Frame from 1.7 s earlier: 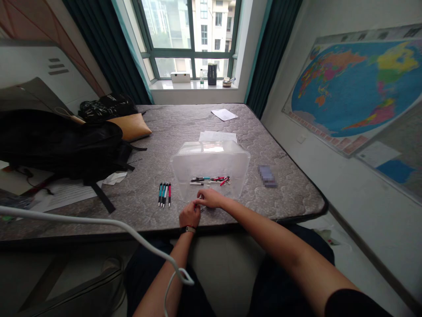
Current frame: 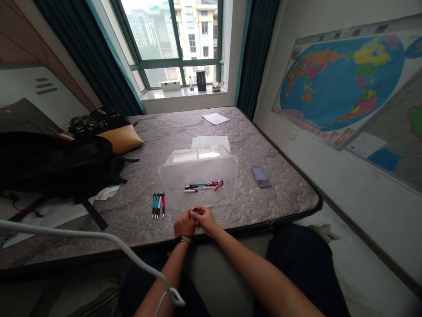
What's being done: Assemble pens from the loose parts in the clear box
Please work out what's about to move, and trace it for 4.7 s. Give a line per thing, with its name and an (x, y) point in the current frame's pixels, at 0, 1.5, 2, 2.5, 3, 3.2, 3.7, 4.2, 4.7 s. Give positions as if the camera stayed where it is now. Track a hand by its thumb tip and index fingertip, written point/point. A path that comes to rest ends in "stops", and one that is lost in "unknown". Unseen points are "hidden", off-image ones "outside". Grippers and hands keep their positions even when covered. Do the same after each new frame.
right hand: (191, 213)/(193, 212) (203, 198)/(206, 197) (213, 183)/(213, 184) (208, 182)/(208, 183) (191, 193)/(186, 188) (190, 191)/(187, 190) (186, 187)/(186, 188) (187, 187)/(186, 187) (190, 187)/(189, 187)

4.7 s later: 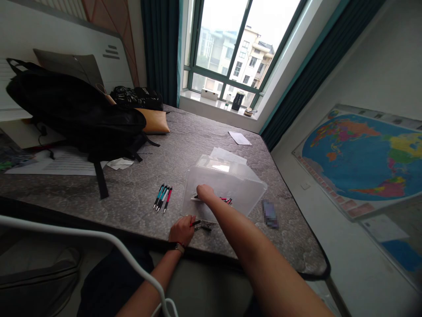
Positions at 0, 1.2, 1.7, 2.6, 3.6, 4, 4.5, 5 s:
red pen barrel: hidden hidden (220, 200) hidden hidden (220, 208) stops
right hand: (200, 194)/(199, 193) (202, 199)/(203, 200) (193, 216)/(195, 221) (223, 200)/(220, 201) (219, 201)/(216, 201) (220, 205)/(215, 203) (212, 204)/(212, 203) (208, 221)/(206, 220)

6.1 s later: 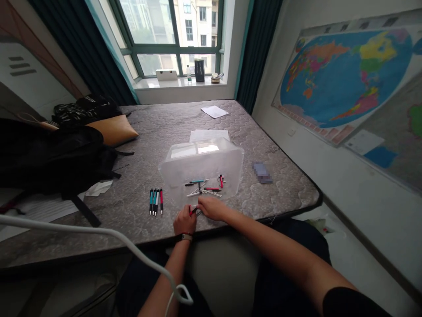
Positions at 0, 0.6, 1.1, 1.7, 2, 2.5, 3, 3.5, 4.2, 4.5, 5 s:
red pen with black grip: (193, 210) (194, 211) (196, 211) (201, 213) (203, 227) (217, 270) (199, 278) (172, 245) (193, 230) (194, 232) (196, 234)
left hand: (193, 208)/(191, 209) (194, 208)/(192, 210) (195, 208)/(193, 209) (199, 212)/(198, 211) (201, 226)/(202, 223) (233, 273)/(227, 274) (205, 274)/(215, 267) (181, 232)/(186, 227) (199, 229)/(197, 226) (199, 231)/(198, 228) (204, 232)/(203, 228)
right hand: (198, 206)/(200, 205) (197, 205)/(203, 210) (200, 203)/(203, 207) (206, 210)/(209, 218) (209, 223)/(214, 233) (230, 267)/(223, 273) (229, 276)/(225, 270) (218, 221)/(215, 216) (214, 223)/(210, 220) (213, 227)/(209, 225) (212, 222)/(216, 236)

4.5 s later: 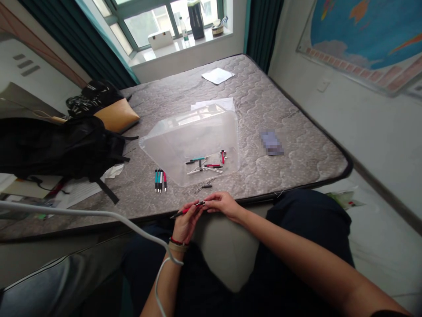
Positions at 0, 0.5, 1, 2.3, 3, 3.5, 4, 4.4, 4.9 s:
red pen with black grip: (189, 209) (191, 210) (192, 211) (188, 209) (190, 202) (180, 201) (183, 200) stops
left hand: (194, 207)/(194, 204) (199, 208)/(199, 205) (200, 209)/(199, 206) (198, 208)/(198, 204) (175, 203)/(192, 192) (174, 202)/(180, 196) (177, 202)/(183, 195) (181, 203)/(187, 196) (185, 203)/(189, 195)
right hand: (206, 204)/(204, 202) (207, 199)/(212, 211) (208, 198)/(212, 210) (206, 204)/(207, 208) (207, 197)/(209, 207) (222, 179)/(199, 194) (222, 181)/(198, 195) (216, 189)/(198, 196) (216, 188)/(199, 196)

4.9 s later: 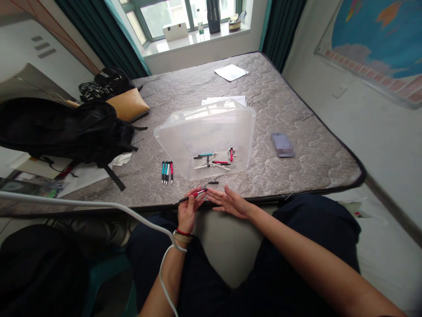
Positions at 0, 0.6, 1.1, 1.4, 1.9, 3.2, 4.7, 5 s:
red pen with black grip: (192, 195) (193, 196) (197, 198) (185, 198) (168, 171) hidden (171, 171) (171, 171)
left hand: (193, 196)/(197, 189) (197, 197)/(199, 189) (194, 195)/(200, 193) (187, 196)/(188, 194) (169, 182)/(170, 179) (177, 175)/(177, 171) (210, 185)/(213, 180) (209, 185)/(212, 181)
right hand: (225, 184)/(207, 190) (224, 185)/(207, 189) (216, 190)/(210, 188) (215, 191)/(213, 194) (220, 186)/(219, 189) (219, 187)/(218, 190) (243, 171)/(241, 177) (238, 174)/(239, 179)

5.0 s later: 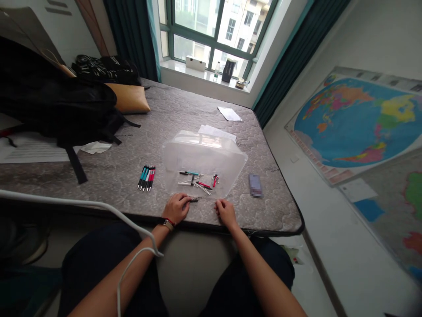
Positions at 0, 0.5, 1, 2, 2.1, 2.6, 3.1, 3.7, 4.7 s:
teal pen barrel: (191, 173) (191, 173) (191, 173) (193, 172) (199, 172) (197, 201) (198, 200) (196, 201) (198, 198)
right hand: (218, 200)/(216, 205) (218, 199)/(218, 204) (218, 199)/(218, 204) (199, 175)/(196, 173) (201, 178)/(199, 175) (204, 204)/(200, 202) (199, 207)/(198, 205) (202, 198)/(200, 196) (202, 183)/(200, 181)

